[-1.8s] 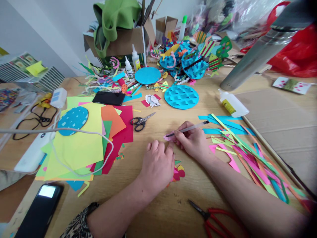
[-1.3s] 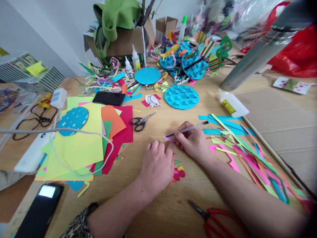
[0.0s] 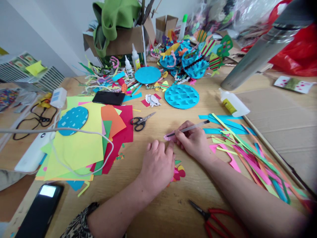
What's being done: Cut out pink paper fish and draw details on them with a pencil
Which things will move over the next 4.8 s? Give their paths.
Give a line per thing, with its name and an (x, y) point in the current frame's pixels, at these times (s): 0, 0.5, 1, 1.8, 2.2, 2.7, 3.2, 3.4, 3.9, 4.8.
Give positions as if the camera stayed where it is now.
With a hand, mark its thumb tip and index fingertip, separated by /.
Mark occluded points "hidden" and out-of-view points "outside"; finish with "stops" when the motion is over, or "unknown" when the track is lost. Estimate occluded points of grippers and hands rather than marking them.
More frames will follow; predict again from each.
gray pen with black tip: (188, 129) (188, 129) (188, 129) (187, 129) (188, 129) (198, 128) (204, 127) (201, 130) (186, 134) (182, 129)
light pink paper fish: (170, 138) (170, 138) (170, 138) (170, 138) (170, 138) (170, 138) (170, 138) (170, 138) (165, 134) (165, 128)
left hand: (173, 154)/(171, 144) (173, 154)/(172, 145) (173, 154)/(172, 144) (172, 154)/(172, 143) (172, 155)/(172, 143) (172, 154)/(173, 141) (172, 153)/(173, 142) (168, 148)/(168, 143) (151, 132)/(154, 133) (158, 133)/(159, 128)
right hand: (174, 132)/(178, 134) (174, 131)/(178, 134) (174, 131)/(178, 134) (175, 131)/(178, 134) (173, 132)/(178, 134) (182, 126)/(186, 131) (194, 121)/(190, 119) (192, 123)/(186, 120) (179, 130)/(174, 129) (177, 127)/(171, 127)

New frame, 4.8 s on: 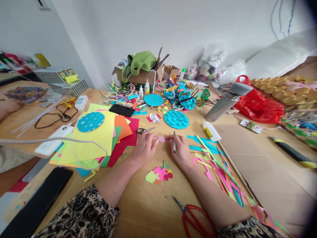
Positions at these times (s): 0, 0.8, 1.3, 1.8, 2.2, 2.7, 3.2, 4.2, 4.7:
gray pen with black tip: (174, 142) (178, 142) (180, 142) (181, 143) (175, 146) (177, 145) (174, 145) (185, 142) (181, 142)
bright pink paper fish: (159, 172) (162, 174) (161, 174) (159, 172) (162, 154) (164, 145) (163, 148) (166, 146) (166, 146)
left hand: (157, 141)/(158, 138) (159, 174)/(162, 169) (156, 174)/(159, 172) (158, 173)/(155, 169) (163, 150)/(161, 149) (160, 145)/(163, 138) (161, 155)/(164, 150) (167, 160)/(165, 153) (167, 160)/(166, 153)
right hand: (171, 140)/(167, 139) (174, 138)/(170, 137) (175, 138)/(172, 137) (174, 140)/(172, 138) (165, 147)/(166, 142) (170, 144)/(169, 140) (167, 146)/(165, 141) (178, 139)/(172, 136) (170, 140)/(172, 143)

